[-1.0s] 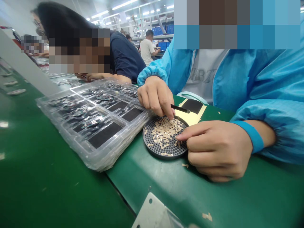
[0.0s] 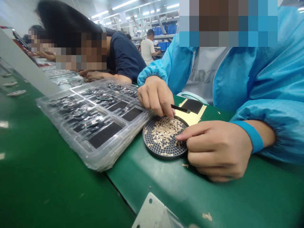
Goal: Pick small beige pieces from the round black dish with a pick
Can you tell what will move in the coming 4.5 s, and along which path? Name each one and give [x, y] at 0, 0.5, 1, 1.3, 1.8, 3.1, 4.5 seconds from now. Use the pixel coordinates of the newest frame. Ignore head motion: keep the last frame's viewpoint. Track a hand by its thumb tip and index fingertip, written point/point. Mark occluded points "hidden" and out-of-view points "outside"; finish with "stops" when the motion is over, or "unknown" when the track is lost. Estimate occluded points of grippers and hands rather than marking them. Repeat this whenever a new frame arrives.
left hand: [166, 113]/[160, 120] [167, 112]/[161, 121] [164, 108]/[160, 124] [169, 111]/[164, 120] [165, 111]/[163, 122] [169, 110]/[168, 119] [166, 111]/[167, 120]

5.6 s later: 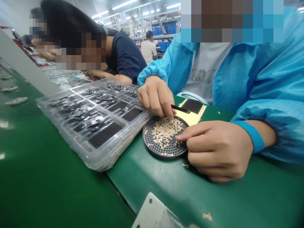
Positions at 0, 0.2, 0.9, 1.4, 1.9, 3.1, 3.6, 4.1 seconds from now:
right hand: [186, 142]/[197, 147] [184, 142]/[197, 147] [185, 142]/[195, 147] [186, 141]/[195, 147] [186, 140]/[191, 147] [186, 141]/[196, 149] [187, 140]/[194, 147] [185, 141]/[194, 147]

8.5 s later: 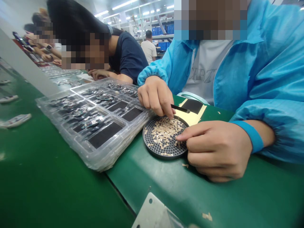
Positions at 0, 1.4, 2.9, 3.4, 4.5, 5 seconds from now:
right hand: [186, 138]/[195, 147] [186, 133]/[195, 146] [187, 141]/[194, 147] [184, 144]/[194, 148] [186, 143]/[194, 147] [143, 146]/[177, 157]

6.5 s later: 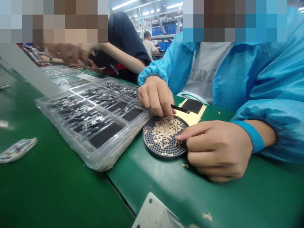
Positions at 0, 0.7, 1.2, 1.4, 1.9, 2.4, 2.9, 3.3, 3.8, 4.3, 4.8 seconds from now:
left hand: [169, 107]/[166, 114] [156, 61]/[165, 76] [166, 105]/[165, 115] [170, 104]/[166, 116] [167, 109]/[168, 117] [167, 109]/[162, 116] [166, 105]/[163, 116] [158, 91]/[159, 110] [167, 101]/[158, 121] [171, 100]/[157, 119] [165, 107]/[154, 118]
right hand: [133, 142]/[170, 159] [188, 141]/[193, 147] [187, 142]/[193, 147] [184, 141]/[195, 146] [188, 140]/[194, 146] [186, 144]/[196, 148] [188, 141]/[192, 147] [191, 139]/[194, 149] [191, 140]/[194, 148] [186, 143]/[193, 147] [188, 142]/[193, 146]

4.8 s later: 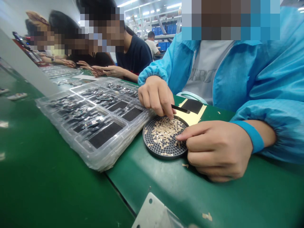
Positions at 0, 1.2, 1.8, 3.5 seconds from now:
left hand: [165, 107]/[154, 118] [173, 109]/[163, 121] [163, 103]/[163, 121] [156, 104]/[155, 116]

